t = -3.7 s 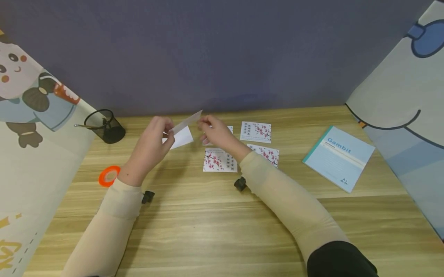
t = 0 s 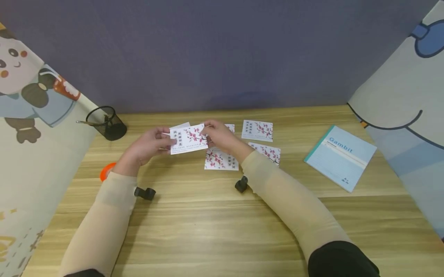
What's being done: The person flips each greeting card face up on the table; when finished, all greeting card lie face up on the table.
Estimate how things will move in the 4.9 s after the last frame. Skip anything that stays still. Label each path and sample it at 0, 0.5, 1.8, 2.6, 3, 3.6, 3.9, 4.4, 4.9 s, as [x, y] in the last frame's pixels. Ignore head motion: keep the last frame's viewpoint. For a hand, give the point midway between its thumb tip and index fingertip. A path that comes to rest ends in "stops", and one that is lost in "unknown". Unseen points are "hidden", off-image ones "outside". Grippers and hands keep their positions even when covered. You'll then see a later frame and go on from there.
white greeting card with plum blossom print: [188, 138] [186, 148] [183, 159] stops
white greeting card with plum blossom print: [180, 125] [180, 125] [180, 125] [180, 125] [178, 140] [176, 138] stops
left hand: [174, 137] [173, 144] [170, 150] [165, 134] [166, 137] [170, 144] [170, 144] [168, 137] [167, 140]
right hand: [202, 127] [199, 138] [195, 152] [194, 147] [194, 138] [190, 137] [188, 134] stops

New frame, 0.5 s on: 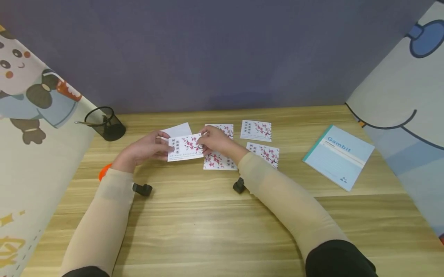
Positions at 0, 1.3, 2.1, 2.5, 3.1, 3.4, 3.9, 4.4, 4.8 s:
white greeting card with plum blossom print: [185, 147] [182, 158] stops
left hand: [172, 144] [169, 150] [164, 134] [165, 137] [169, 144] [169, 144] [167, 138] [166, 141] [164, 137]
right hand: [198, 138] [194, 152] [193, 147] [193, 138] [189, 137] [187, 134] stops

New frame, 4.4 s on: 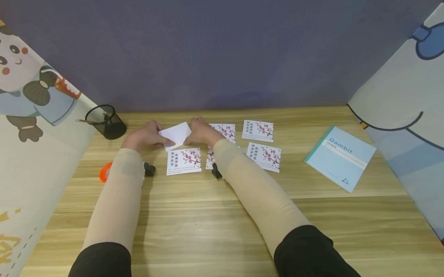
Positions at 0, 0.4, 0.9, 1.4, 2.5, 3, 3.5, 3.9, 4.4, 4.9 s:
white greeting card with plum blossom print: [176, 135] [176, 135] [177, 136] [177, 135] [183, 131] [187, 128] [189, 125] [189, 120] [191, 118] [194, 119]
left hand: [168, 140] [166, 136] [166, 135] [166, 132] [171, 127] [174, 126] [176, 121] [177, 117] [180, 117] [183, 121]
right hand: [187, 134] [186, 134] [190, 134] [190, 128] [196, 125] [201, 124] [205, 121] [205, 119] [209, 118] [210, 116]

